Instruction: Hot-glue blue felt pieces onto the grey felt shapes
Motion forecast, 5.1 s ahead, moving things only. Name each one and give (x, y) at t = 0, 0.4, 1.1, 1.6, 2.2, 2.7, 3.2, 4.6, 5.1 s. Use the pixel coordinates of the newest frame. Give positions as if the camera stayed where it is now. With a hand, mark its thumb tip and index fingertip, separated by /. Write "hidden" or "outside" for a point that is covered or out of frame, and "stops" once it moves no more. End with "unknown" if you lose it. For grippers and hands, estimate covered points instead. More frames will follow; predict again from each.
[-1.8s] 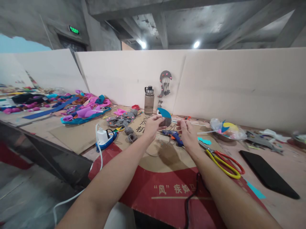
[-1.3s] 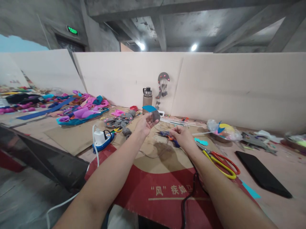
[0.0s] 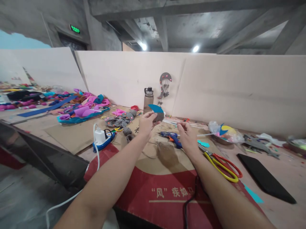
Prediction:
blue felt crescent partly wrapped in grey: (158, 112) (170, 120) (172, 124) (164, 118) (165, 117) (158, 114) stops
blue hot glue gun: (172, 137) (172, 137) (172, 137) (172, 137) (176, 131) (181, 117) (175, 120) (177, 120) (178, 120)
grey yarn strand: (170, 122) (159, 144) (159, 146) (158, 143) (158, 144) (155, 141) stops
left hand: (157, 113)/(155, 114) (171, 122)/(170, 124) (172, 125)/(171, 126) (162, 120)/(161, 119) (165, 118)/(164, 119) (157, 115)/(157, 116) stops
right hand: (179, 124)/(176, 125) (178, 123)/(179, 122) (174, 124)/(175, 126) (185, 122)/(185, 130) (178, 138)/(177, 134) (179, 124)/(182, 124) (174, 127)/(177, 118) (175, 127)/(179, 119) (177, 127)/(181, 118)

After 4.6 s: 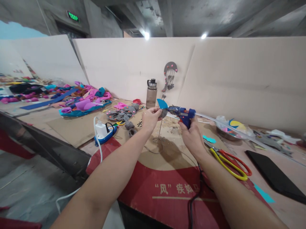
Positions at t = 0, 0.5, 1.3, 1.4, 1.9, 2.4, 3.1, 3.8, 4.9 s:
blue felt crescent partly wrapped in grey: (163, 107) (162, 107) (176, 113) (176, 114) (177, 115) (177, 116) (179, 117) (176, 118) (177, 118)
blue hot glue gun: (184, 114) (186, 114) (182, 134) stops
grey yarn strand: (159, 137) (158, 136) (163, 140) (163, 141) (165, 142) (165, 142) stops
left hand: (162, 110)/(163, 111) (162, 108)/(163, 110) (172, 116)/(175, 115) (172, 117)/(175, 115) (175, 117)/(177, 117) (176, 117)/(176, 118) (179, 118)/(178, 119) (174, 118)/(173, 118) (175, 119)/(175, 120)
right hand: (180, 121)/(185, 112) (182, 121)/(187, 111) (170, 125)/(175, 120) (170, 124)/(176, 121) (182, 119)/(181, 121) (184, 119)/(184, 121) (183, 118)/(185, 121) (181, 119)/(183, 123) (180, 119)/(184, 125)

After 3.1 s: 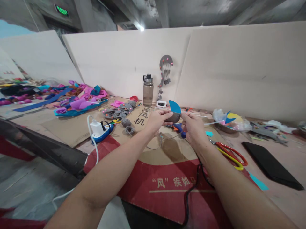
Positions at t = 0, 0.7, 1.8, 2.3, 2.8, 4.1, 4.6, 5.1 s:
blue felt crescent partly wrapped in grey: (175, 111) (172, 112) (173, 113) (173, 114) (172, 113) (175, 114) (171, 113) (164, 109)
left hand: (175, 113)/(174, 113) (170, 113)/(169, 113) (171, 114)/(171, 115) (175, 115)/(175, 117) (175, 115)/(175, 116) (175, 117)/(176, 120) (176, 112)/(175, 116) (168, 108)/(167, 111)
right hand: (179, 113)/(181, 115) (176, 114)/(179, 118) (175, 114)/(180, 119) (177, 112)/(180, 118) (177, 113)/(177, 117) (180, 111)/(184, 121) (177, 112)/(178, 116) unknown

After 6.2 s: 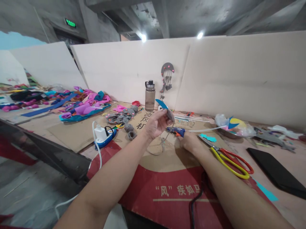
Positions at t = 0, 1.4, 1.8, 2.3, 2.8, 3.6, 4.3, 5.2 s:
blue felt crescent partly wrapped in grey: (166, 111) (155, 107) (157, 105) (157, 105) (157, 104) (154, 103) (149, 106) (147, 98)
blue hot glue gun: (178, 132) (189, 110) (189, 110) (187, 111) (186, 111) (190, 110) (191, 112) (180, 125)
grey yarn strand: (163, 141) (162, 133) (162, 132) (162, 132) (162, 132) (162, 131) (159, 128) (156, 130)
left hand: (167, 109)/(169, 113) (156, 106)/(158, 110) (160, 106)/(159, 109) (161, 106)/(160, 108) (161, 106)/(161, 109) (159, 106)/(158, 107) (155, 108)/(152, 105) (151, 100)/(149, 102)
right hand: (180, 136)/(182, 136) (181, 117)/(181, 115) (182, 117)/(184, 112) (183, 118)/(186, 112) (182, 118)/(186, 113) (183, 117)/(185, 114) (183, 120)/(182, 122) unknown

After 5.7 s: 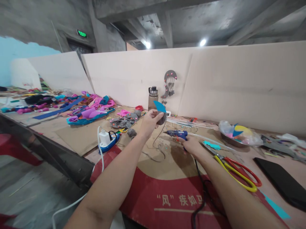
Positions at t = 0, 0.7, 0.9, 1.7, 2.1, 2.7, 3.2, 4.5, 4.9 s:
blue felt crescent partly wrapped in grey: (161, 111) (178, 121) (180, 120) (182, 122) stops
blue hot glue gun: (179, 135) (184, 144) stops
grey yarn strand: (155, 142) (167, 149) (166, 149) (167, 150) stops
left hand: (164, 113)/(160, 114) (180, 126)/(178, 124) (185, 132)/(178, 123) (184, 130)/(180, 124) (184, 130)/(181, 124) (184, 131)/(182, 126) (183, 129)/(180, 124) (182, 126)/(180, 124) (183, 125)/(181, 126)
right hand: (177, 138)/(181, 143) (180, 127)/(181, 129) (181, 126)/(180, 128) (185, 124)/(183, 125) (187, 123)/(185, 124) (188, 123)/(186, 126) (189, 122)/(189, 125) (188, 122)/(189, 127) (187, 124)/(186, 129)

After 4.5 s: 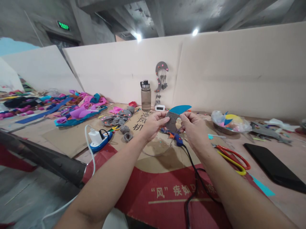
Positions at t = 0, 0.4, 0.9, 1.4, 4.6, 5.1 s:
blue felt crescent partly wrapped in grey: (175, 114) (174, 116) (169, 115) (162, 110) (155, 111) (154, 110)
blue hot glue gun: (175, 137) (175, 137) (175, 137) (170, 133) (172, 116) (173, 121)
grey yarn strand: (160, 145) (161, 145) (166, 143) (157, 144) (154, 134) (155, 133)
left hand: (173, 118)/(171, 117) (174, 117)/(173, 119) (169, 114)/(166, 117) (163, 111)/(161, 112) (155, 111)/(154, 113) (154, 110)/(153, 113)
right hand: (179, 114)/(181, 119) (178, 116)/(178, 121) (174, 118)/(173, 122) (167, 124)/(165, 128) (169, 125)/(171, 118) unknown

